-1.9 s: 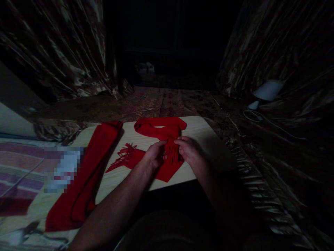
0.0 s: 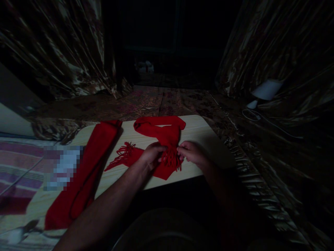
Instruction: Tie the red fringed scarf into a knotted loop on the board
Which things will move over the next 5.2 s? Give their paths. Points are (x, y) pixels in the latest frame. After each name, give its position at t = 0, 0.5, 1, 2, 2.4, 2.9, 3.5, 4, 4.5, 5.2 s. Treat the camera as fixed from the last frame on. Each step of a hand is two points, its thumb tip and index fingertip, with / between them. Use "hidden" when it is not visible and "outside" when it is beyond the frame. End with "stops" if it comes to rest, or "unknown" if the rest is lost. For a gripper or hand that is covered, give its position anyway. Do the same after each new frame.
left hand: (169, 150)/(167, 145) (169, 147)/(171, 148) (171, 170)/(169, 170) (166, 150)/(165, 137) (166, 150)/(164, 137) (159, 140)/(159, 136) (162, 138)/(157, 129) stops
right hand: (175, 150)/(179, 150) (172, 145)/(176, 142) (176, 156)/(177, 151) (168, 145)/(168, 133) (164, 141)/(164, 131) (164, 141)/(165, 133) (176, 132)/(175, 133) (173, 132)/(177, 127) (180, 126)/(180, 121) (181, 126)/(183, 123)

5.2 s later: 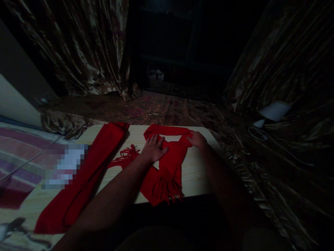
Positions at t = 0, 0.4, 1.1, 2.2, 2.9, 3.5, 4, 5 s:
right hand: (188, 137)/(189, 134) (186, 135)/(188, 128) (194, 136)/(195, 134) (192, 151)/(190, 148) stops

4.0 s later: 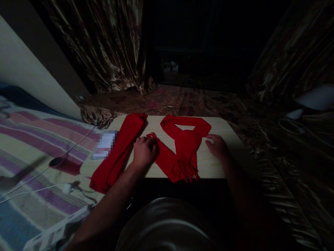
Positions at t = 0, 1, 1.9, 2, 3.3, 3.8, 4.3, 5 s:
left hand: (154, 144)/(154, 141) (156, 140)/(153, 137) (160, 144)/(153, 141) (162, 144)/(154, 139) (138, 135)/(138, 133) (138, 135)/(138, 134) (140, 135)/(138, 134) (160, 143)/(161, 144)
right hand: (207, 140)/(205, 138) (207, 141)/(205, 138) (207, 141)/(205, 138) (207, 141)/(205, 138) (218, 136)/(216, 136) stops

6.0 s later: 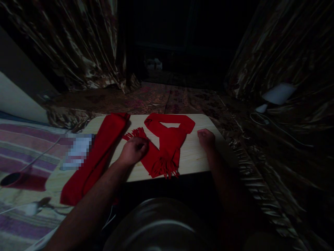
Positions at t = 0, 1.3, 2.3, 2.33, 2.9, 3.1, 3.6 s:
left hand: (145, 146)/(147, 145) (147, 147)/(149, 145) (148, 147)/(149, 145) (148, 147)/(149, 145) (148, 147)/(150, 144) (148, 147)/(150, 144) (160, 140)/(162, 135)
right hand: (198, 132)/(197, 133) (173, 149)/(172, 152) (175, 147)/(173, 149) (175, 147)/(173, 149) (174, 145)/(170, 139) (176, 141)/(170, 133) (169, 134)/(172, 127)

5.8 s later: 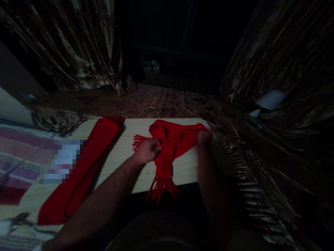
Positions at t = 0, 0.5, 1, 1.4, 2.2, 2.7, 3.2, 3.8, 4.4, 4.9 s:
left hand: (160, 148)/(157, 150) (160, 147)/(158, 150) (159, 146)/(156, 149) (158, 146)/(156, 148) (159, 146)/(158, 148) (158, 146)/(157, 149) (158, 145)/(157, 148) (152, 137)/(149, 139) (154, 139)/(151, 141) (154, 139)/(151, 142)
right hand: (201, 129)/(204, 123) (180, 136)/(178, 127) (186, 131)/(183, 126) (208, 130)/(214, 124) (182, 133)/(185, 120) (186, 132)/(186, 124) (197, 130)/(196, 125) (205, 128)/(210, 123) (169, 139)/(163, 129) (183, 129)/(181, 126)

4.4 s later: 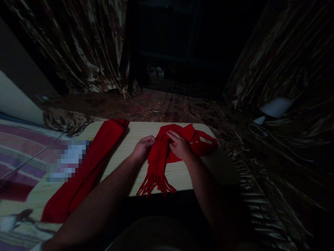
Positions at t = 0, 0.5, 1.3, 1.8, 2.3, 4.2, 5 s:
red fringed scarf: (166, 146) (172, 146) (171, 151) (170, 152) (165, 154) (167, 151) (169, 146)
left hand: (156, 142)/(153, 145) (156, 143)/(153, 145) (138, 131)/(139, 131) (137, 132)/(137, 130) (150, 140)/(151, 139) unknown
right hand: (171, 143)/(165, 133) (185, 134)/(183, 130) (194, 135)/(194, 131) (185, 137)/(184, 133) (161, 148)/(163, 131) (180, 144)/(186, 130) (202, 141)/(198, 134)

